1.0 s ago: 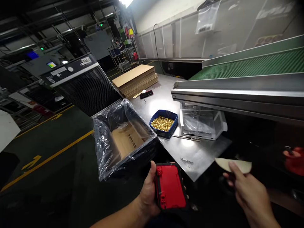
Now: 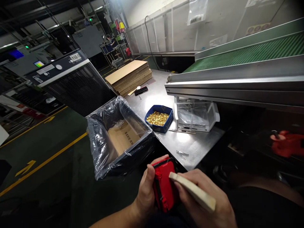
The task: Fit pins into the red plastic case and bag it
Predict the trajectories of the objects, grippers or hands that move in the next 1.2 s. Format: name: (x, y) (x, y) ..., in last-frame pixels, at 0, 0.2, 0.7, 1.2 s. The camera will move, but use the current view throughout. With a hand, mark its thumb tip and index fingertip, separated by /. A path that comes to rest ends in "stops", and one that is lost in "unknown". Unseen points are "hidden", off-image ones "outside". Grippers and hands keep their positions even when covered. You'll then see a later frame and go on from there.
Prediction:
beige half-round tool: (193, 191) (193, 176) (212, 175) (202, 142)
left hand: (148, 164)/(165, 159) (148, 159)/(166, 158) (146, 158)/(174, 162) (143, 160)/(170, 165)
right hand: (174, 193)/(171, 189) (183, 178)/(181, 174) (200, 170)/(204, 170) (199, 139)/(206, 142)

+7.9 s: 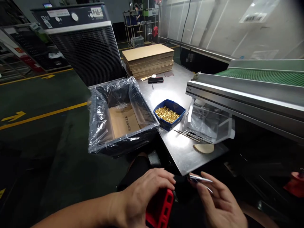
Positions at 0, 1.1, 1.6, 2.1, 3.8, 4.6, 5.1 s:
red and black plastic case: (160, 208) (143, 201) (149, 198) (151, 201) hidden (179, 220) (177, 221)
metal nail clipper: (200, 181) (181, 190) (171, 187) (157, 183) hidden (194, 189) (186, 185)
left hand: outside/(177, 191) (148, 169)/(159, 185) (142, 157)/(164, 172) (146, 156)/(167, 177) (155, 173)/(161, 169) outside/(174, 205) outside/(184, 207)
right hand: (198, 181)/(201, 174) (180, 189)/(182, 193) unknown

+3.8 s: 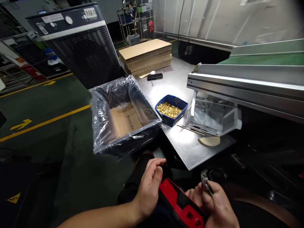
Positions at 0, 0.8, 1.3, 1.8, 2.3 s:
red and black plastic case: hidden (190, 214) (188, 215) (196, 199) (201, 206)
metal nail clipper: hidden (203, 182) (193, 178) (222, 179) (228, 183)
left hand: (162, 168)/(167, 165) outside/(183, 198) outside/(194, 200) outside/(181, 191) (183, 206)/(184, 197)

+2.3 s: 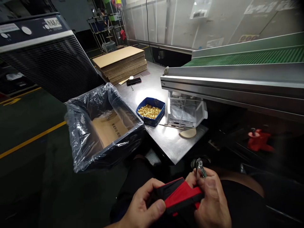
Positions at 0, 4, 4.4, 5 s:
red and black plastic case: (180, 196) hidden (150, 189) (163, 209)
metal nail clipper: (200, 168) (172, 145) stops
small clear plastic bag: hidden (178, 109) (179, 118) (167, 175)
right hand: (210, 174)/(193, 175) (183, 99)/(182, 105) (182, 119)/(183, 122) (169, 170)/(165, 175)

